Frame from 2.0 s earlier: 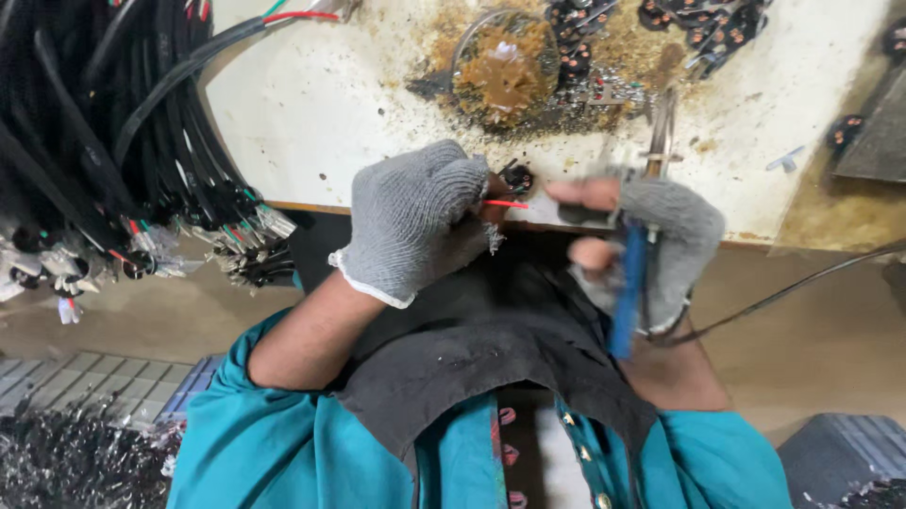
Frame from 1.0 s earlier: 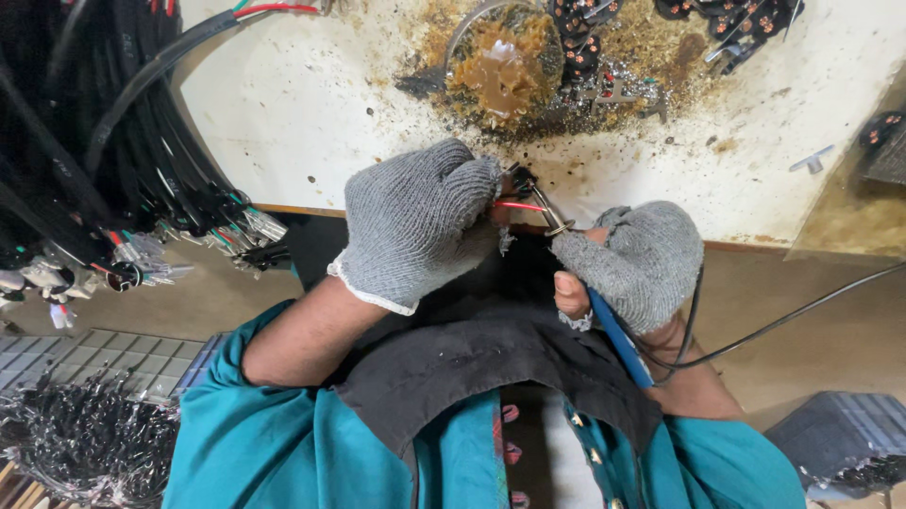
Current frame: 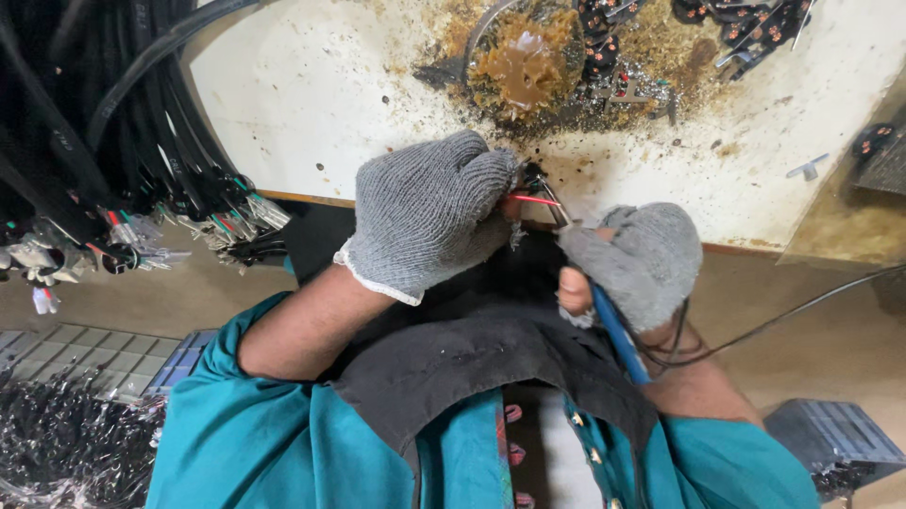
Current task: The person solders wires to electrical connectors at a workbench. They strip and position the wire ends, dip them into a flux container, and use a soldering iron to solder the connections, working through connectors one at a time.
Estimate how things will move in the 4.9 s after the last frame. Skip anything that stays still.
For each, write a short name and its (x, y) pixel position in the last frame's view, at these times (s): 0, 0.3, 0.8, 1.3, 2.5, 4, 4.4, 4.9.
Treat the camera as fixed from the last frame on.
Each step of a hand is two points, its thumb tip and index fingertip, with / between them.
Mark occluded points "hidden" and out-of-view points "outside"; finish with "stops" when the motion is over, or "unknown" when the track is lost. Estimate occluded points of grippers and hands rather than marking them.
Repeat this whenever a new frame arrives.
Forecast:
blue-handled soldering iron: (595, 286) (598, 284) (586, 288) (637, 246) (659, 217) (639, 246) (672, 232) (678, 229)
black cable with colored wires: (512, 198) (514, 197) (514, 195) (513, 194) (491, 183) (509, 237) (405, 126) (400, 81)
black round plug connector: (529, 177) (529, 177) (529, 177) (529, 177) (523, 163) (508, 154) (401, 9) outside
left hand: (506, 215)/(511, 173) (511, 214)/(511, 167) (513, 210)/(512, 165) (512, 206)/(508, 172) (499, 205)/(495, 175) (516, 256)/(507, 233) (457, 130)/(425, 136) (451, 83)/(424, 81)
right hand: (553, 269)/(562, 247) (558, 277)/(570, 245) (555, 274)/(564, 260) (594, 232)/(618, 216) (568, 188)/(582, 168) (555, 235)/(566, 226) (569, 220)/(584, 211) (574, 229)/(589, 221)

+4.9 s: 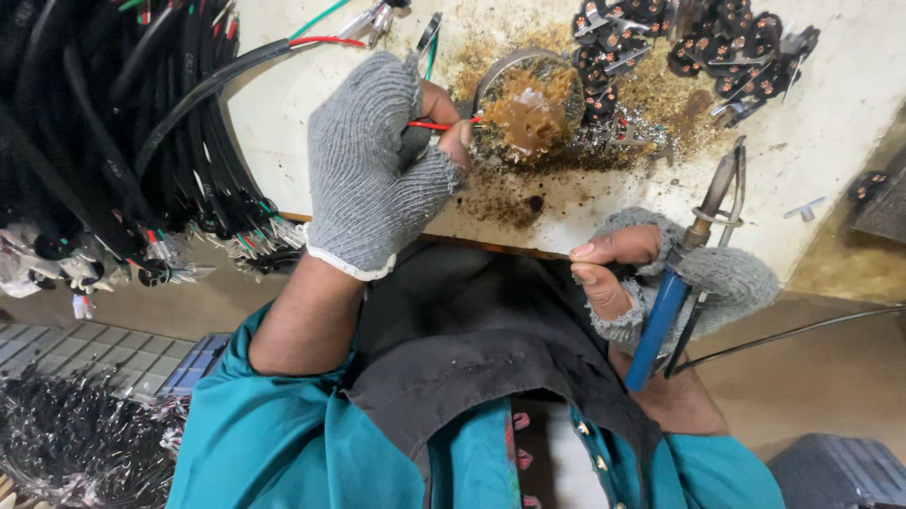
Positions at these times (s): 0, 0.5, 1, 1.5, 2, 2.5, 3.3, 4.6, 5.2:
blue-handled soldering iron: (679, 271) (673, 269) (633, 293) (604, 282) (579, 260) (574, 262) (571, 312) (564, 314) (560, 314)
black cable with colored wires: (416, 127) (408, 128) (431, 290) (473, 289) (478, 232) (480, 231) (494, 221) stops
black round plug connector: (430, 31) (427, 41) (515, 230) (535, 255) (504, 217) (506, 213) stops
left hand: (463, 130)/(438, 127) (462, 129)/(440, 124) (461, 328)/(444, 311) (490, 322)/(470, 307) (488, 240)/(476, 226) (487, 240)/(485, 214) (496, 232)/(491, 211) stops
right hand: (578, 265)/(593, 258) (572, 253)/(587, 247) (534, 269)/(558, 233) (532, 257)/(541, 239) (521, 233)/(531, 213) (520, 231)/(527, 225) (530, 297)/(539, 278) (537, 305)/(531, 284) (535, 302)/(529, 285)

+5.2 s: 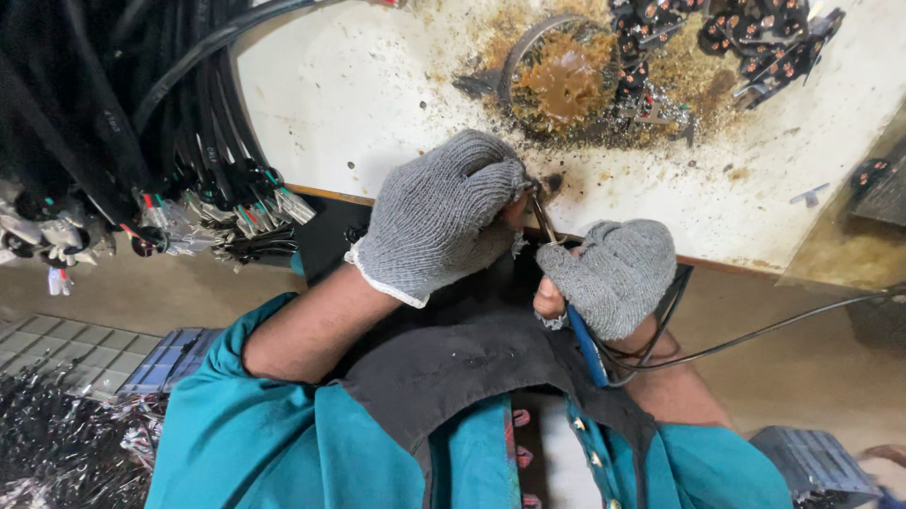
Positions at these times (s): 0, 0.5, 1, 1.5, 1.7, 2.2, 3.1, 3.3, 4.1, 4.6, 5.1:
blue-handled soldering iron: (569, 297) (830, 276) outside (748, 274) (667, 245) (653, 245) (627, 253) (672, 244) (613, 225) (705, 279) (661, 265)
black cable with colored wires: (521, 195) (516, 193) (520, 194) (516, 202) (447, 232) hidden hidden hidden hidden hidden hidden
black round plug connector: (532, 185) (530, 189) (533, 188) (538, 196) (517, 196) hidden hidden hidden hidden hidden hidden
black round plug connector: hidden hidden (813, 42) (607, 198) (600, 193) (597, 192) (529, 207) (541, 182) stops
black cable with colored wires: hidden hidden hidden hidden hidden hidden hidden hidden outside (499, 261) (527, 260)
left hand: (515, 212)/(517, 182) (509, 217)/(505, 197) (512, 212)/(511, 191) (492, 213)/(509, 188) (437, 245)/(444, 208) (525, 85)/(471, 8) (508, 222)/(524, 202) (526, 211)/(523, 206) (43, 129)/outside (456, 289)/(448, 262) (522, 273)/(527, 257)
right hand: (543, 286)/(540, 267) (711, 230)/(772, 218) (826, 93)/(859, 74) (650, 201)/(673, 194) (599, 201)/(626, 195) (605, 202)/(613, 190) (580, 234)/(577, 201) (597, 194)/(603, 180) (537, 193)/(568, 178) (586, 250)/(592, 240) (558, 257)/(564, 247)

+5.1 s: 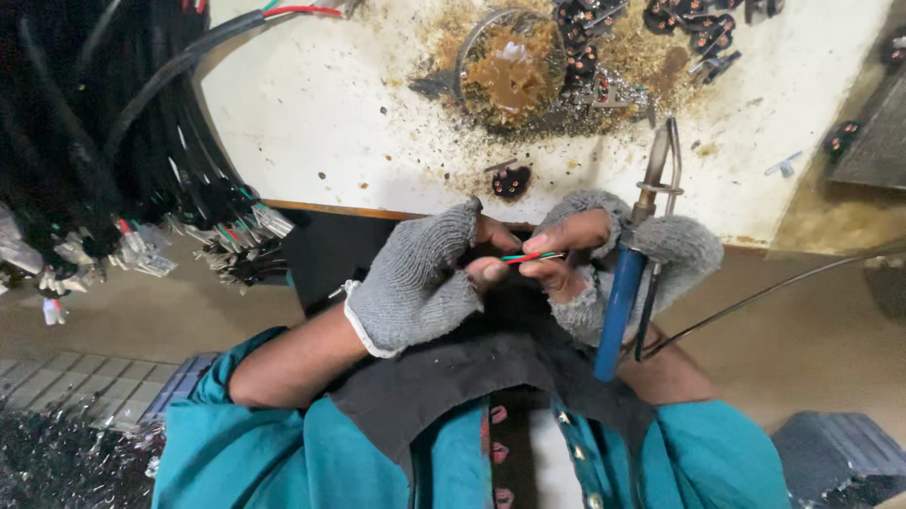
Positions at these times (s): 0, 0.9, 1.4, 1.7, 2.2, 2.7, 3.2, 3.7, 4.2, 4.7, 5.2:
blue-handled soldering iron: (636, 252) (610, 243) (631, 234) (632, 245) (642, 233) (637, 231) (634, 234) (602, 225) (577, 225) (624, 259) (576, 285)
black cable with colored wires: (503, 259) (509, 246) (484, 239) (487, 230) (500, 243) (489, 226) (483, 231) (401, 101) (405, 151) (465, 202) (477, 201)
left hand: (497, 271)/(502, 255) (490, 257)/(499, 238) (490, 250)/(489, 236) (494, 249)/(493, 236) (494, 276)/(514, 228) (503, 244)/(479, 221) (506, 248)/(493, 219) (464, 110)/(432, 120) (462, 136)/(435, 136) (486, 220)/(477, 192) (487, 224)/(473, 186)
right hand: (533, 252)/(540, 243) (547, 222)/(532, 226) (543, 220)/(537, 217) (540, 210)/(544, 203) (545, 218)/(551, 207) (543, 226)/(549, 211) (552, 242)/(547, 225) (541, 195)/(552, 195) (512, 200)/(532, 201) (579, 297)/(582, 233) (533, 276)/(546, 262)

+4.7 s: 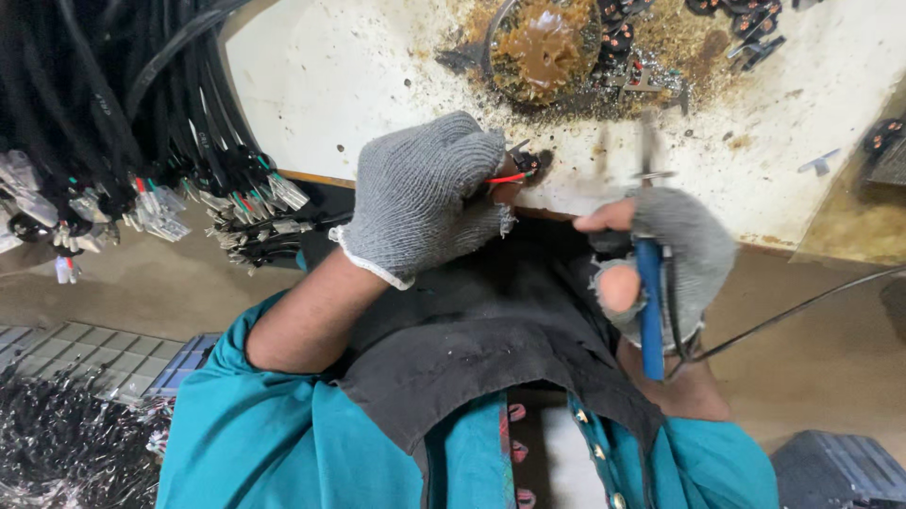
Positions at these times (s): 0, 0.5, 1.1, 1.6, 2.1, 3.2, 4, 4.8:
blue-handled soldering iron: (647, 247) (591, 278) (593, 275) (587, 278) (584, 278) (578, 279) (591, 262) (629, 197)
black cable with colored wires: (483, 185) (495, 185) (501, 188) (504, 192) (507, 190) stops
left hand: (502, 206)/(496, 175) (503, 210)/(491, 169) (498, 206)/(503, 167) (507, 208)/(507, 167) (510, 206)/(514, 159) stops
right hand: (598, 283)/(602, 221) (547, 267)/(562, 253) (553, 266)/(567, 245) (549, 265)/(557, 244) (552, 261)/(566, 261) (556, 250)/(578, 277) (553, 247)/(564, 234) (551, 177)/(594, 162)

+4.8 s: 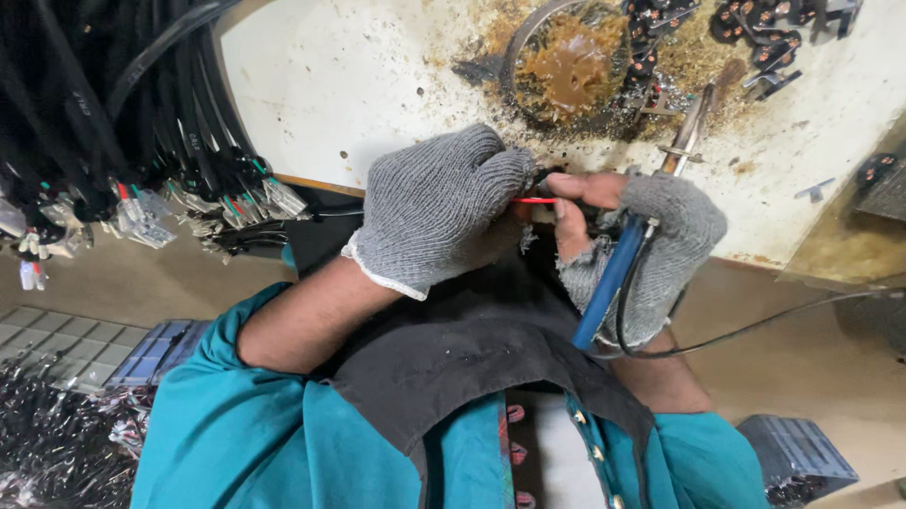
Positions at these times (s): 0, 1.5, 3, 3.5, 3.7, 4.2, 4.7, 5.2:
blue-handled soldering iron: (640, 223) (647, 252) (672, 254) (618, 233) (621, 215) (605, 222) (604, 226) (590, 281)
black round plug connector: (546, 181) (532, 163) (524, 107) (537, 160) (541, 178) (529, 170) (534, 169) (536, 171)
black cable with colored wires: (517, 201) (502, 239) (467, 227) (487, 246) (502, 182) (513, 180) (517, 176) (523, 178)
left hand: (515, 209)/(519, 175) (509, 260)/(499, 223) (494, 229)/(490, 212) (508, 250)/(510, 220) (506, 208)/(500, 176) (512, 211)/(508, 173) (521, 197)/(506, 180) (523, 188)/(518, 163)
right hand: (561, 196)/(608, 187) (546, 239)/(552, 231) (570, 209)/(594, 201) (568, 207)/(560, 196) (566, 178)/(567, 160) (540, 197)/(555, 160) (538, 217)/(568, 189) (548, 267)/(565, 252)

